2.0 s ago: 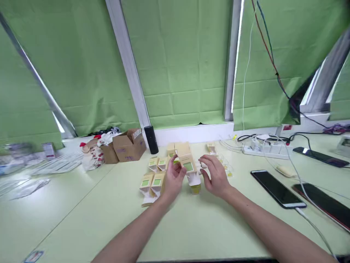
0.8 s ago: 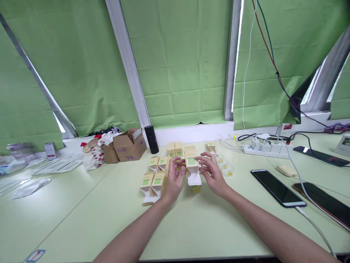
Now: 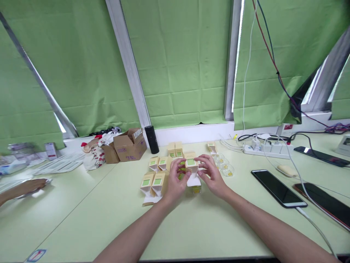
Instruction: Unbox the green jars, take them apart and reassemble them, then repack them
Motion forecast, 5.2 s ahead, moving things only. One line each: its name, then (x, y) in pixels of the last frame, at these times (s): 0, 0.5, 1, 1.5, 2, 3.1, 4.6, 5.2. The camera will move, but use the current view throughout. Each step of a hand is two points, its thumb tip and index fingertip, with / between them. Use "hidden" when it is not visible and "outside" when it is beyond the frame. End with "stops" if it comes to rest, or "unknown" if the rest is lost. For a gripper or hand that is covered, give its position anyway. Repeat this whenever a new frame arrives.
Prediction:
left hand: (192, 171)/(186, 161) (191, 170)/(186, 162) (192, 171)/(186, 162) (195, 181)/(189, 158) unknown

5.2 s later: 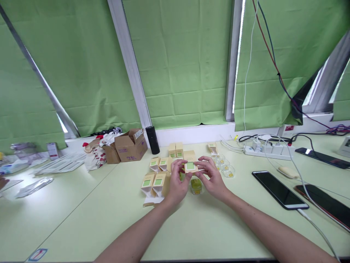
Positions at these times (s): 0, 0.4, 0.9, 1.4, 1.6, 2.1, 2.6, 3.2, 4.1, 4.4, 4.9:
small tan carton with green label: (190, 166) (190, 166) (190, 165) (189, 159) (186, 161) (184, 161) (184, 164) (194, 179) stops
green jar with clear casing: (197, 187) (197, 187) (197, 187) (197, 187) (197, 187) (197, 187) (199, 182) (205, 178) stops
left hand: (191, 171)/(187, 163) (191, 170)/(187, 164) (190, 170)/(186, 161) (188, 171)/(183, 159) (186, 169)/(180, 159) (187, 166)/(181, 162) (184, 170)/(178, 161) (190, 185)/(190, 172) (188, 171)/(189, 166) (185, 178)/(188, 166) (185, 179)/(187, 166)
right hand: (197, 172)/(195, 165) (197, 172)/(194, 166) (196, 172)/(193, 164) (193, 178)/(190, 165) (194, 180)/(192, 164) (196, 181)/(190, 167) (200, 187)/(199, 181) (207, 181)/(206, 176) stops

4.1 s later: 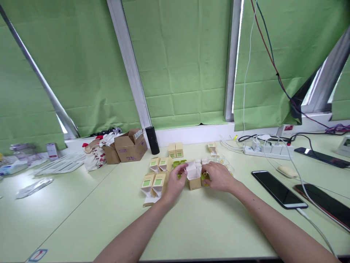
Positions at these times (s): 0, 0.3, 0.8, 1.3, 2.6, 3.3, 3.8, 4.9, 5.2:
green jar with clear casing: (205, 178) (205, 178) (205, 176) (201, 160) (196, 174) (195, 177) stops
left hand: (188, 171)/(188, 166) (185, 177)/(187, 166) (185, 179)/(187, 166) (185, 181)/(188, 166) (186, 181)/(189, 167) (186, 181)/(189, 168) (187, 181)/(190, 167) (186, 181)/(190, 168) (186, 176)/(190, 168)
right hand: (206, 181)/(205, 176) (206, 181)/(205, 176) (208, 179)/(206, 174) (204, 163)/(202, 155) (199, 177)/(197, 171) (198, 174)/(196, 177) (198, 174)/(196, 178) (202, 169)/(199, 167) (202, 168)/(199, 165)

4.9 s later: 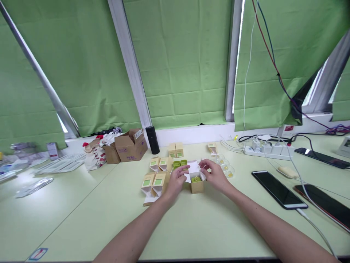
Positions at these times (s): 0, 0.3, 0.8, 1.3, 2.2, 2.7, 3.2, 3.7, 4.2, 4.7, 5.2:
left hand: (186, 181)/(191, 168) (186, 176)/(190, 168) (190, 173)/(190, 168) (195, 175)/(189, 168) (195, 175)/(188, 167) (194, 175)/(188, 170) (194, 176)/(189, 172) (194, 176)/(189, 174) (188, 171)/(189, 173) (191, 172)/(190, 172) (193, 174)/(191, 172)
right hand: (202, 169)/(199, 167) (202, 168)/(199, 165) (204, 173)/(200, 165) (202, 174)/(200, 165) (195, 175)/(197, 169) (195, 175)/(197, 170) (196, 175)/(196, 169) (199, 173)/(198, 170) (198, 176)/(198, 175) (201, 181)/(198, 179) (200, 180)/(199, 180)

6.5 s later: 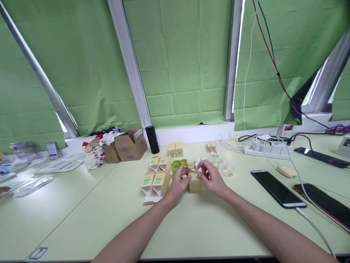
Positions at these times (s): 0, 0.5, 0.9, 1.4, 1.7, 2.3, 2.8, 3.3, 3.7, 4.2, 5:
small tan carton with green label: (195, 183) (195, 183) (195, 184) (195, 182) (194, 181) (195, 179) (195, 180) (196, 180) (198, 180) (196, 165) (189, 152)
left hand: (193, 175)/(190, 172) (193, 176)/(191, 172) (193, 177)/(191, 172) (192, 176)/(190, 170) (189, 173)/(188, 170) (186, 171)/(186, 168) (185, 171)/(185, 170) (191, 177)/(192, 171) (199, 185)/(198, 179) (194, 165)/(196, 159) (189, 153)/(192, 148)
right hand: (199, 174)/(199, 171) (199, 178)/(197, 172) (199, 179)/(196, 172) (202, 183)/(196, 169) (203, 174)/(200, 165) (205, 178)/(198, 166) (205, 172)/(201, 165) (207, 185)/(205, 185) stops

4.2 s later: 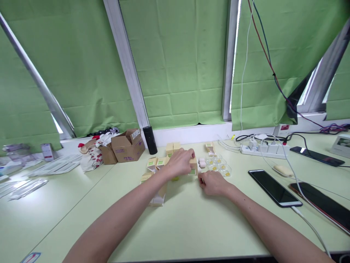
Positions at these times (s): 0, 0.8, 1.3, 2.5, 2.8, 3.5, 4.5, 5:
small tan carton with green label: (193, 166) (187, 153) hidden (184, 146) stops
left hand: (191, 166)/(194, 160) (187, 153)/(190, 149) (191, 162)/(192, 155) (197, 154)/(189, 145) (196, 153)/(189, 145) (176, 152)/(179, 151) (170, 179)/(172, 183) (170, 181)/(173, 184)
right hand: (205, 186)/(203, 186) (205, 186)/(204, 186) (205, 186)/(203, 186) (206, 187)/(203, 186) (205, 186)/(203, 186) (198, 185)/(200, 187) (195, 188)/(196, 187) (196, 188)/(196, 188)

